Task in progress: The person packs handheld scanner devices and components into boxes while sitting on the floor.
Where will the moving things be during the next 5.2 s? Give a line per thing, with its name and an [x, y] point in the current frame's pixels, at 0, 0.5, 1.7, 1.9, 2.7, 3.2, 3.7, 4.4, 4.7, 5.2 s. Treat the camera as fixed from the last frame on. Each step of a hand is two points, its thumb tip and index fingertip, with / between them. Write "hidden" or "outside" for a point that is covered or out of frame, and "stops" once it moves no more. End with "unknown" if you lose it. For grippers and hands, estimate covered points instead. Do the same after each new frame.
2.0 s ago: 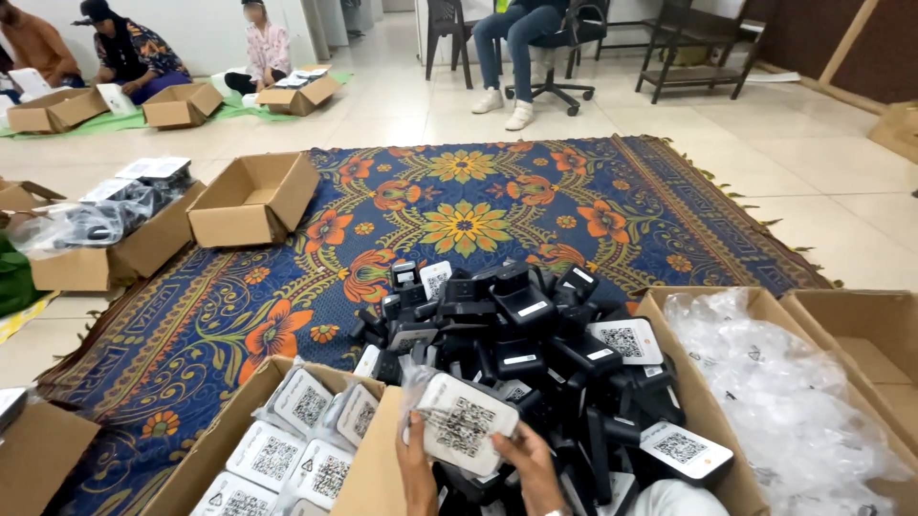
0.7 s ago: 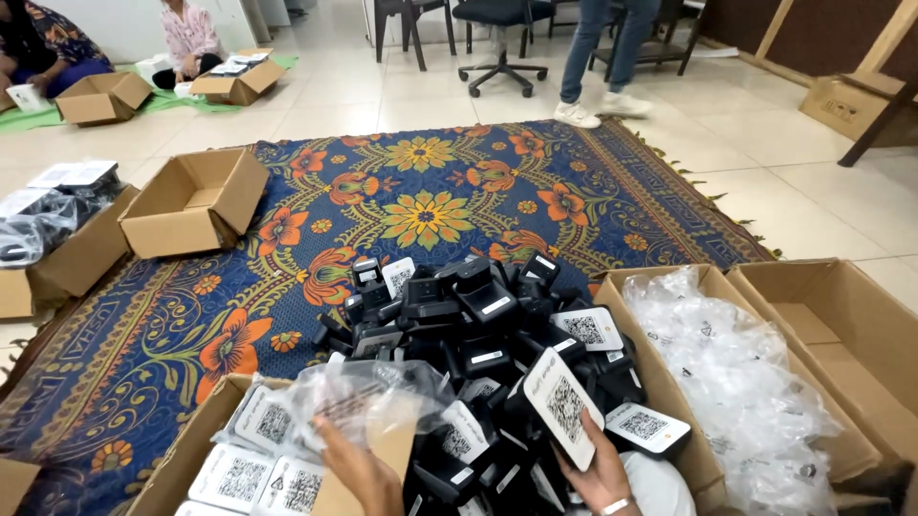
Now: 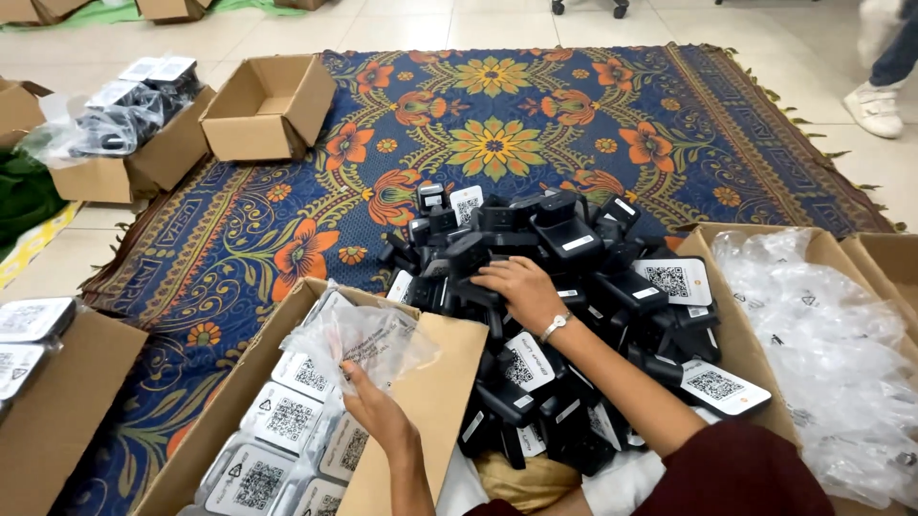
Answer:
black device with white QR face: [466, 280] [439, 298] stops
clear plastic bag: [359, 341] [437, 320] [784, 447] [785, 434] hidden hidden hidden hidden hidden hidden
black device with white QR face: [349, 447] [349, 447] [349, 447] [349, 447] [349, 447] [349, 447] [315, 473] [428, 333] [654, 337] [813, 364]
clear plastic bag: [349, 447] [349, 447] [349, 447] [349, 447] [349, 447] [349, 447] [315, 473] [426, 330] [648, 334] [813, 364]
left hand: [348, 366]/[348, 352] [415, 338]/[425, 329] [732, 375]/[725, 351] [721, 370]/[716, 348] [643, 359]/[642, 337] [332, 375]/[319, 360] [340, 433]/[318, 434] [416, 344]/[390, 301] [611, 319]/[607, 295] [730, 316]/[741, 321]
right hand: [505, 295]/[476, 277] [478, 322]/[458, 306] [741, 383]/[723, 383] [737, 372]/[721, 376] [767, 362]/[749, 344] [378, 399]/[364, 389] [337, 446]/[338, 435] [489, 369]/[490, 340] [678, 339]/[658, 329] [862, 374]/[886, 357]

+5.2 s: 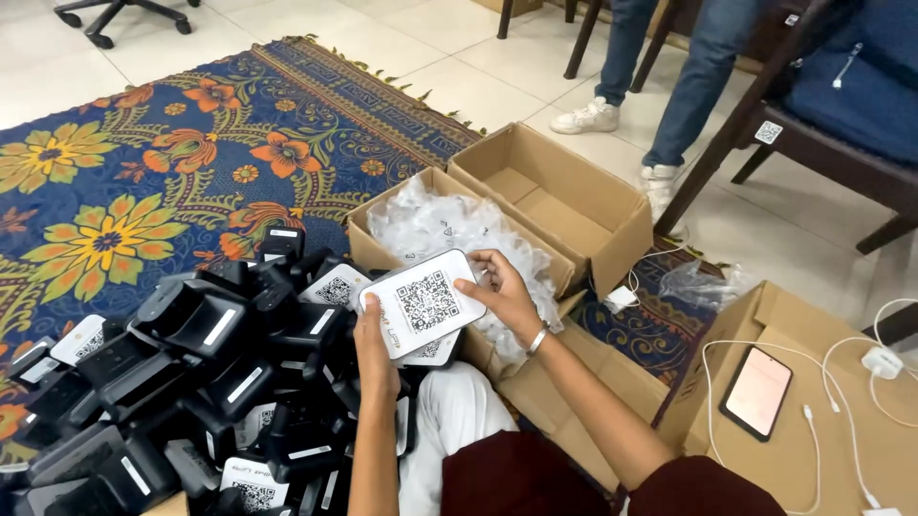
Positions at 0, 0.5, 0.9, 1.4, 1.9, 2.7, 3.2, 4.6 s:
black device with white QR face: [423, 304] [368, 330] [302, 361] [236, 405] [251, 401] [337, 291] [222, 277] [227, 298]
clear plastic bag: [423, 304] [369, 331] [304, 361] [241, 402] [240, 410] [97, 474] [65, 499] [497, 332]
left hand: [367, 299]/[388, 289] [305, 329]/[332, 315] [226, 375]/[266, 353] [142, 442]/[187, 405] [147, 426]/[204, 398] outside outside [377, 369]/[376, 356]
right hand: [457, 284]/[465, 260] [419, 295]/[429, 291] [386, 288]/[372, 296] [343, 320]/[331, 333] [317, 367]/[298, 347] [361, 296]/[355, 294] [236, 293]/[236, 276] [453, 328]/[457, 329]

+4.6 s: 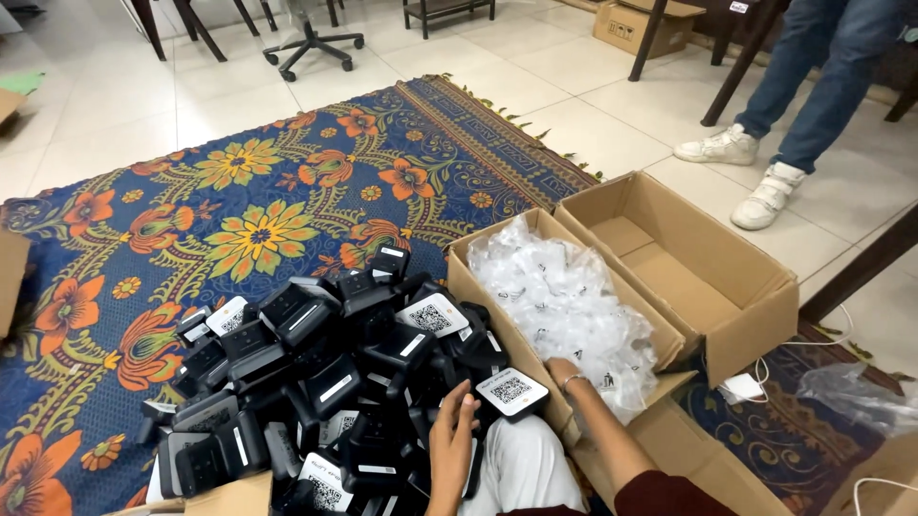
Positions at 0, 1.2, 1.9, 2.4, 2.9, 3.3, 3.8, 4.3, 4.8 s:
black device with white QR face: outside outside outside outside [191, 508] [269, 476] [298, 454] [296, 459] [401, 460]
clear plastic bag: outside outside outside outside [217, 496] [285, 472] [319, 449] [326, 452] [305, 500]
left hand: [468, 396]/[468, 382] [213, 500]/[218, 480] [163, 513]/[112, 511] outside outside [197, 512]/[237, 479] [224, 497]/[264, 465] [222, 502]/[261, 470] [237, 501]/[271, 502]
right hand: [544, 368]/[547, 370] [249, 510]/[242, 502] outside outside [378, 404]/[377, 448] [350, 436]/[339, 431] [385, 433]/[378, 430] [389, 437]/[382, 432] [437, 420]/[435, 421]

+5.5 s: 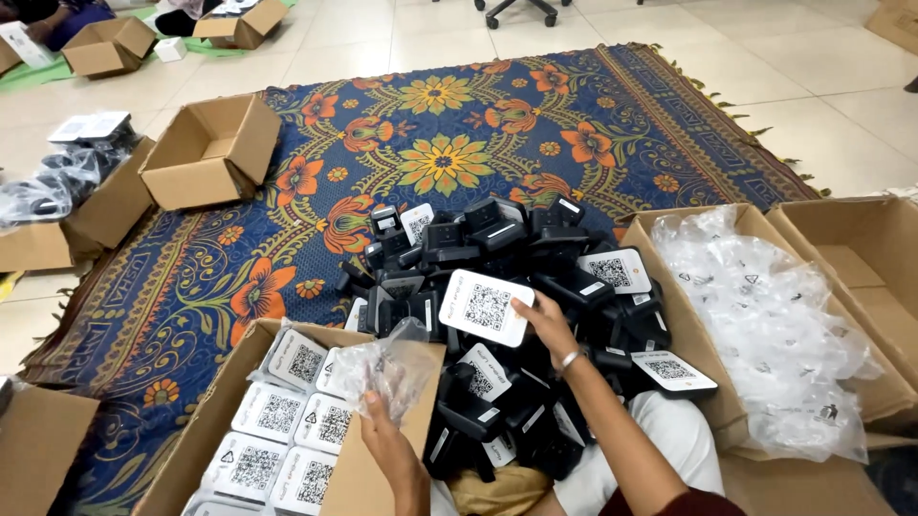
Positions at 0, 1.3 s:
clear plastic bag: [382, 370] [806, 356]
left hand: [370, 397]/[379, 375] [652, 374]/[645, 347]
right hand: [514, 302]/[511, 296] [761, 346]/[790, 335]

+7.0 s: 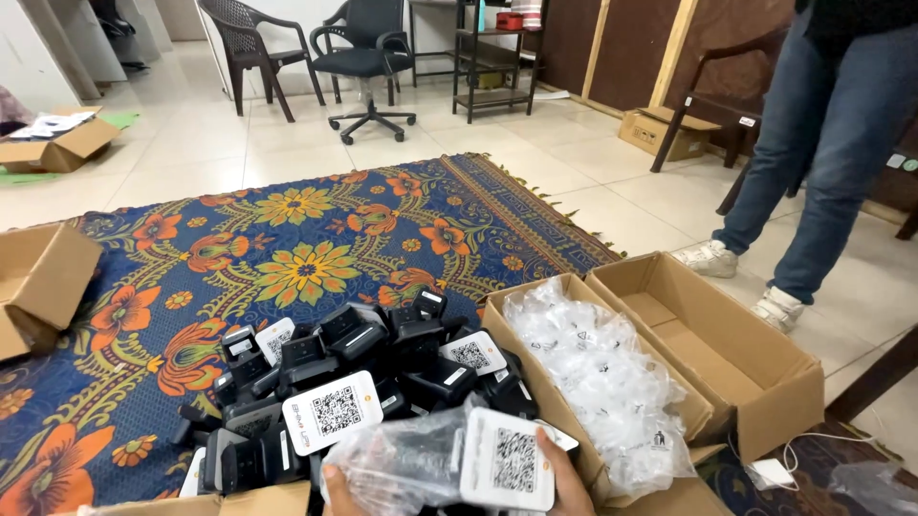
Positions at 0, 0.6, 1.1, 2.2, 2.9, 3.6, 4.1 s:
black device with white QR face: [506, 459] [503, 375] [399, 381] [410, 404] stops
clear plastic bag: [399, 462] [314, 479] [326, 457] [624, 410] [629, 415] hidden hidden
left hand: [318, 501]/[340, 457] outside/[296, 491] [320, 500]/[308, 463] [572, 425]/[548, 392] [513, 439]/[498, 411] outside outside
right hand: [536, 439]/[509, 440] [521, 397]/[521, 389] [417, 406]/[411, 374] [592, 414]/[592, 410] [607, 416]/[586, 391] outside outside

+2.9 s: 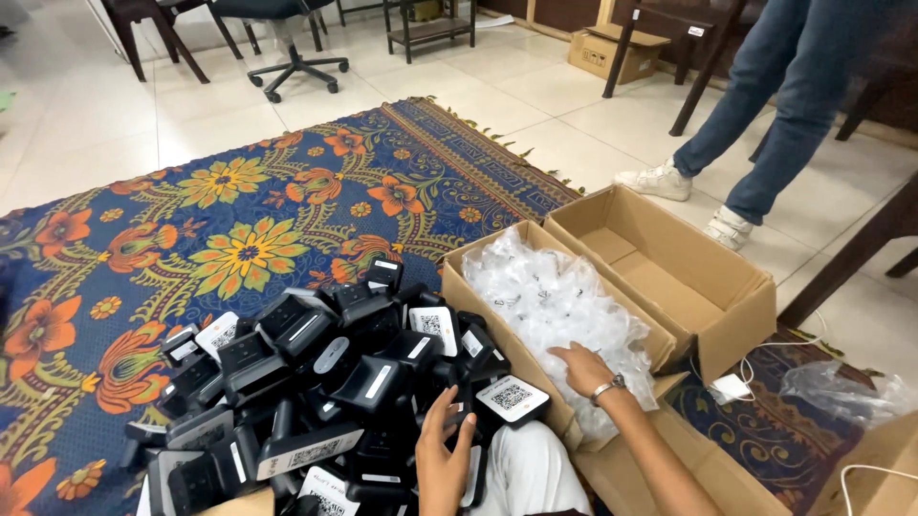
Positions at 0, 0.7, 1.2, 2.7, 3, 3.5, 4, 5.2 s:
black device with white QR face: hidden hidden outside outside outside outside [304, 475] hidden
clear plastic bag: hidden hidden outside outside outside outside outside [394, 478]
left hand: [471, 417]/[453, 389] outside outside outside outside outside outside [384, 467]/[392, 444]
right hand: [570, 370]/[548, 348] outside outside [397, 463]/[379, 459] [391, 482]/[369, 492] [393, 483]/[375, 496] [334, 465]/[329, 444] [401, 513]/[385, 452]

